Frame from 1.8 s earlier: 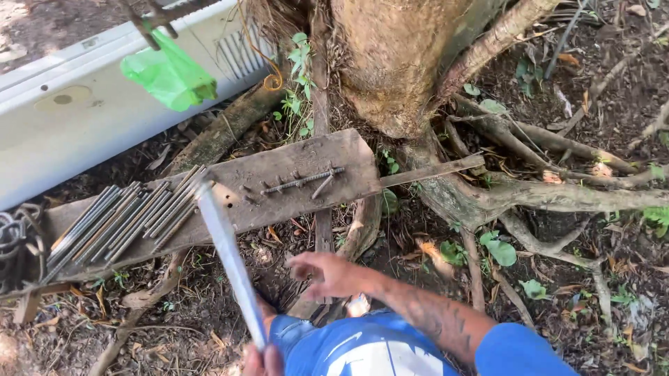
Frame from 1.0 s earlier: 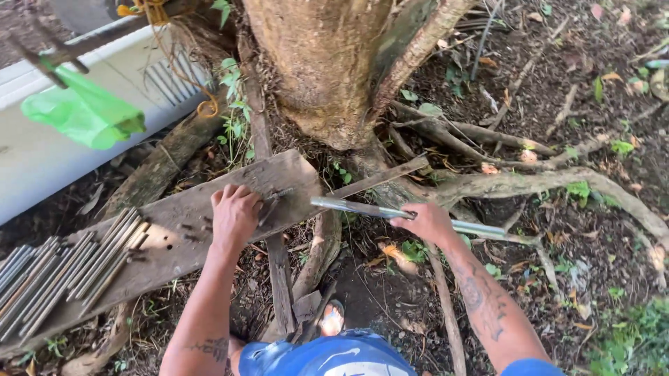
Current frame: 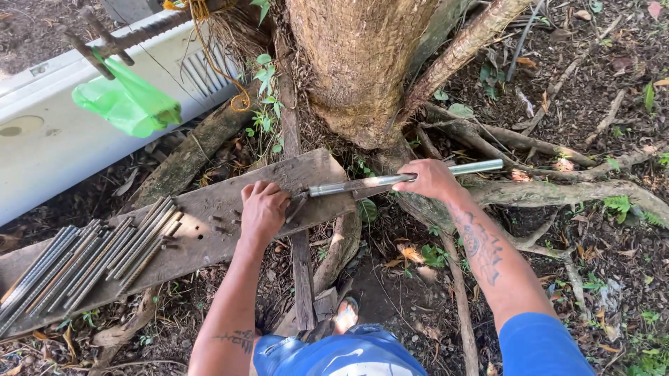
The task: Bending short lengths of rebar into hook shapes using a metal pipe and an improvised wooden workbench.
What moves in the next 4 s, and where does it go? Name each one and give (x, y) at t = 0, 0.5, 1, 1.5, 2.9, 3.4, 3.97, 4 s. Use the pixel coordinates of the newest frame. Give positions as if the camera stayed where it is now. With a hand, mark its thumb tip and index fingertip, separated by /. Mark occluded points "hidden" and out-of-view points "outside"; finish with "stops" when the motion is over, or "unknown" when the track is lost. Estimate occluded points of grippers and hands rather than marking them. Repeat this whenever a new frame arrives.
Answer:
shiny metal pipe: (406, 179) (405, 187) (406, 185) (408, 187) (411, 226) (378, 244) (386, 251) (386, 251)
left hand: (287, 201)/(287, 197) (285, 200)/(286, 195) (287, 199)/(286, 195) (285, 201)/(286, 197) (291, 182)/(291, 177) (402, 271)/(403, 275) (433, 305)/(421, 300) (430, 305)/(420, 302)
right hand: (395, 191)/(400, 178) (418, 196)/(427, 192) (444, 196)/(454, 194) (447, 197)/(457, 191) (472, 268)/(475, 274) (428, 305)/(433, 310) (428, 314)/(435, 314) (426, 314)/(435, 315)

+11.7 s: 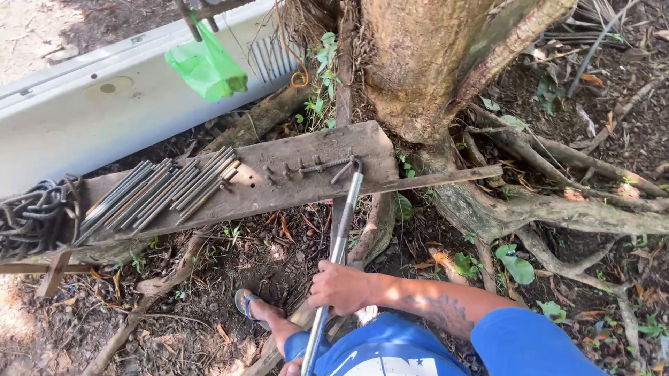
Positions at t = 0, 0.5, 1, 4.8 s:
short ribbed rebar piece: (330, 165) (325, 166) (330, 157) (356, 155)
right hand: (332, 312)/(324, 307) (353, 157)/(353, 152) (357, 156)/(356, 152) (382, 140)/(387, 139)

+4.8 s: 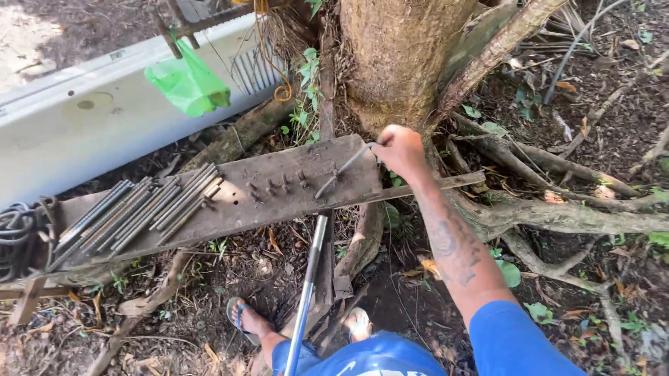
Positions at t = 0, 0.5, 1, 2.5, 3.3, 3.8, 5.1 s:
shiny metal pipe: hidden hidden (318, 297) (449, 216) (455, 180) (445, 169) (438, 172)
short ribbed rebar piece: (348, 165) (332, 159) (326, 172) (341, 167) (340, 170) (334, 170) (323, 167)
right hand: (374, 149)/(379, 148) (300, 180)/(303, 177) (345, 156)/(344, 156) (447, 230)/(456, 218) (451, 189)/(451, 177) (444, 177)/(443, 167) (499, 179)/(504, 183)

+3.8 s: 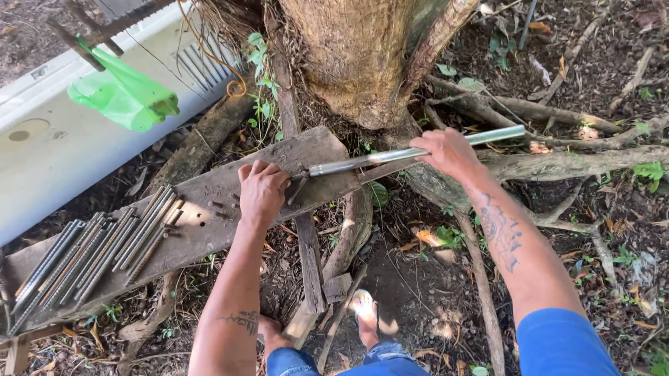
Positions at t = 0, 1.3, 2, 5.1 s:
shiny metal pipe: (416, 151) (412, 152) (381, 215) hidden
short ribbed rebar piece: (296, 176) (286, 173) (280, 150) (273, 163)
left hand: (287, 181)/(289, 177) (272, 201)/(262, 140) (266, 180)/(253, 120) (261, 189)/(260, 129)
right hand: (417, 160)/(413, 150) (475, 150)/(481, 153) (422, 267)/(437, 265) unknown

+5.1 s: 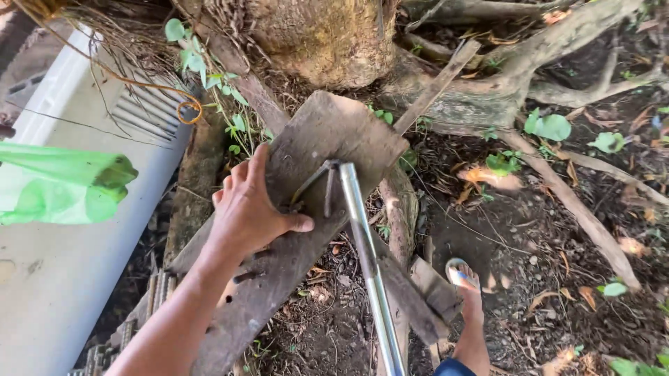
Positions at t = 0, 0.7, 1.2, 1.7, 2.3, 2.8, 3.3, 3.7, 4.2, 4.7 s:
shiny metal pipe: hidden hidden hidden (345, 304) (289, 362) outside outside outside (355, 342) (347, 340)
short ribbed rebar piece: (309, 182) (321, 188) (315, 204) (316, 213) (316, 213) (316, 213) (305, 213) (303, 221) (306, 214) (303, 210)
left hand: (310, 232)/(260, 142) (323, 236)/(276, 147) (317, 254)/(261, 183) (369, 361)/(338, 338) outside outside outside outside outside outside

